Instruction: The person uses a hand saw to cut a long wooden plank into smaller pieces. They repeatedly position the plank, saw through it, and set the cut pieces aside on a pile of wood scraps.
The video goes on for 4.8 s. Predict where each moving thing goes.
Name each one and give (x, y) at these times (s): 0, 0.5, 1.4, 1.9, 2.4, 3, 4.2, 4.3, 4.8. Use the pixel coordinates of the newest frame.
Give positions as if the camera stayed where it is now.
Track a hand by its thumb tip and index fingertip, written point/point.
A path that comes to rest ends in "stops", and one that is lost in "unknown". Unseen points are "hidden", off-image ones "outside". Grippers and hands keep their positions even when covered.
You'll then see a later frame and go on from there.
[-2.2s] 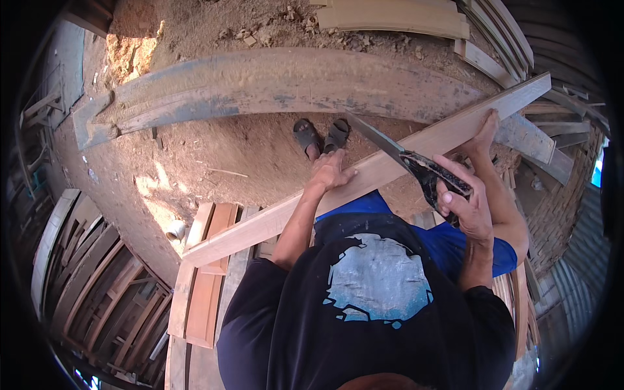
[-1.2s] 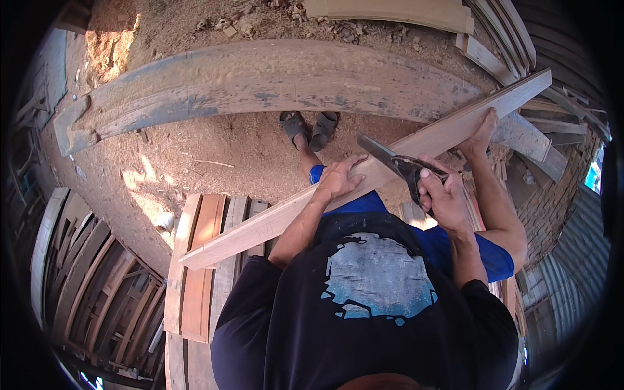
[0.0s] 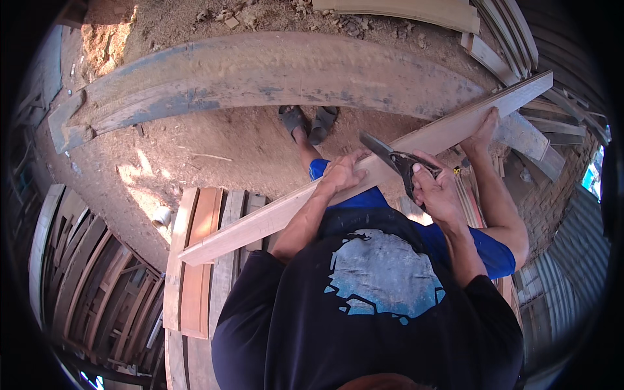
hand saw with black handle: (395, 159) (388, 155) (394, 163) (393, 167) (386, 158) (380, 151) (403, 176) (386, 152) (389, 155)
left hand: (365, 174)/(366, 153) (364, 174)/(368, 154) (362, 161)/(368, 155) stops
right hand: (414, 166)/(411, 155) (405, 160)/(405, 149) (408, 171)/(409, 159) (409, 177)/(411, 163) (398, 164)/(400, 153) (394, 155)/(396, 147) (418, 191)/(420, 177) (400, 161)/(403, 150) (404, 168)/(407, 159)

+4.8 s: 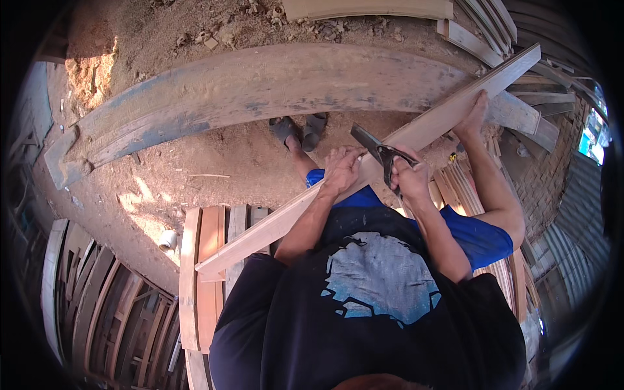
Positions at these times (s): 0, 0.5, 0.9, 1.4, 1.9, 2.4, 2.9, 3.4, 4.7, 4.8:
hand saw with black handle: (378, 150) (386, 158) (375, 149) (383, 156) (398, 173) (402, 178) (401, 178) (388, 162) (399, 169) (397, 169)
right hand: (395, 160)/(397, 150) (402, 168)/(401, 156) (391, 154)/(391, 144) (399, 164)/(399, 152) (413, 185)/(411, 171) (418, 190)/(417, 174) (416, 194)/(416, 178) (402, 172)/(402, 159) (418, 180)/(416, 166) (413, 178)/(411, 165)

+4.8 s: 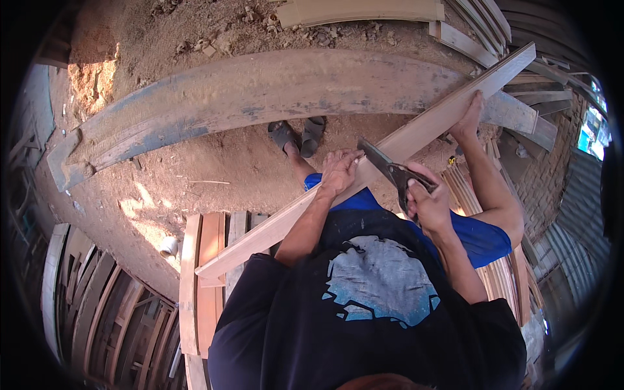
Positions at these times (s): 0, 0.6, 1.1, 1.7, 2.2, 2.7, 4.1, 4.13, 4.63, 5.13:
hand saw with black handle: (393, 171) (364, 146) (366, 145) (386, 166) (381, 160) (387, 167) (475, 170) (471, 169) (486, 144) (478, 118)
long pale wooden plank: (364, 173) (363, 175) (363, 173) (361, 173) (362, 172) (361, 173) (342, 163) (340, 161) (328, 123) (333, 108)
left hand: (357, 162)/(362, 153) (356, 163)/(361, 154) (354, 162)/(360, 153) (354, 161)/(359, 153) (353, 162)/(357, 153) (354, 162)/(359, 153) (316, 191)/(313, 166) (314, 190)/(311, 166) (276, 146)/(279, 130) (268, 130)/(281, 109)
right hand: (408, 180)/(407, 167) (373, 142)/(374, 135) (375, 147)/(376, 139) (401, 181)/(401, 168) (396, 168)/(396, 156) (400, 179)/(400, 165) (480, 205)/(488, 181) (479, 204)/(486, 180) (494, 184)/(497, 161) (493, 159)/(493, 138)

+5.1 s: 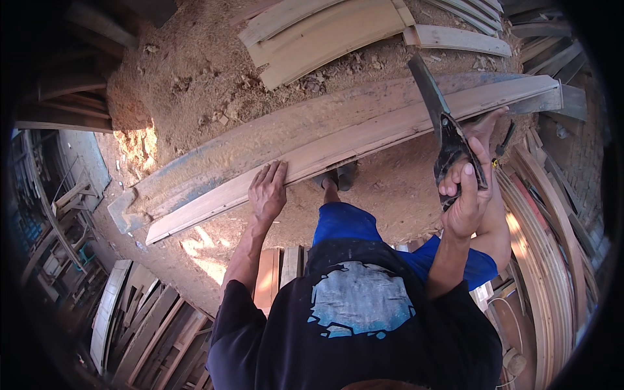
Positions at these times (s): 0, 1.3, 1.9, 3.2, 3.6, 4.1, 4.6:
hand saw with black handle: (445, 125) (502, 231) (482, 65) (418, 108) (321, 332) outside (336, 365)
long pale wooden plank: (330, 150) (356, 129) (302, 151) (314, 245) outside outside outside
left hand: (278, 181)/(284, 162) (283, 163)/(273, 153) (283, 155)/(249, 146) (242, 258)/(234, 205) (151, 373)/(119, 343) outside/(178, 350) (167, 361)/(149, 318)
right hand: (470, 165)/(472, 139) (487, 222)/(501, 217) (456, 113)/(456, 89) (436, 169)/(428, 125) (393, 332)/(390, 323) outside (415, 371)/(427, 350)

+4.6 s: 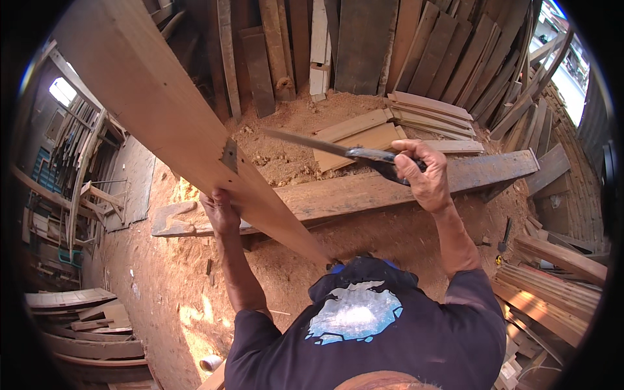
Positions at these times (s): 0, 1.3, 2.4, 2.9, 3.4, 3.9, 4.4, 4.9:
hand saw with black handle: (356, 153) (442, 220) (474, 169) (408, 162) (385, 168) (348, 191) (339, 201) (348, 212)
long pale wooden plank: (226, 175) (358, 262) (340, 246) (351, 245) (351, 254) (343, 241) stops
left hand: (214, 192)/(227, 176) (322, 268)/(328, 287) (327, 261)/(314, 254) (338, 263)/(325, 262) (342, 250)/(333, 257) (312, 176)/(323, 170) (312, 176)/(326, 174) (327, 187)/(339, 186)
right hand: (397, 159)/(395, 148) (455, 221)/(452, 218) (472, 196)/(485, 179) (442, 167)/(430, 166) (417, 165)/(404, 166) (390, 187)/(373, 189) (359, 202)/(358, 210) (358, 212)/(362, 222)

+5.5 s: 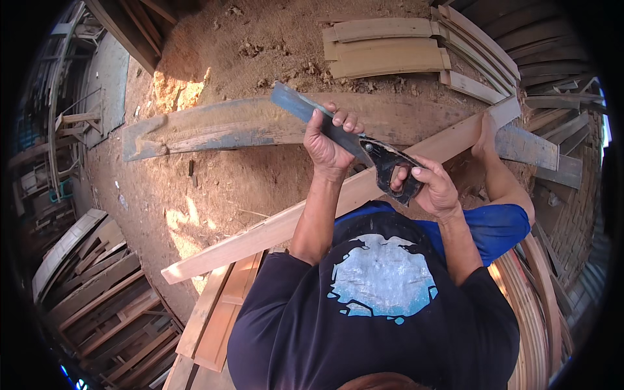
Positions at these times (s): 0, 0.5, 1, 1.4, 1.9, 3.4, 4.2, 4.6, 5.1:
hand saw with black handle: (363, 148) (362, 136) (373, 125) (395, 165) (409, 163) (403, 159) (401, 160) stops
long pale wooden plank: (349, 196) (349, 196) (349, 196) (362, 185) (371, 201) (387, 191) stops
left hand: (313, 110)/(329, 106) (307, 99)/(327, 99) (303, 107)/(337, 97) (363, 195)/(349, 185) (369, 208)/(356, 198) (388, 193)/(389, 178) stops
right hand: (415, 164)/(406, 170) (419, 143)/(400, 139) (433, 141)/(411, 127) (422, 179)/(417, 161) (431, 168)/(427, 158) (419, 159)/(419, 155) (415, 158)/(413, 153) (413, 163)/(411, 157) (412, 163)/(411, 157)

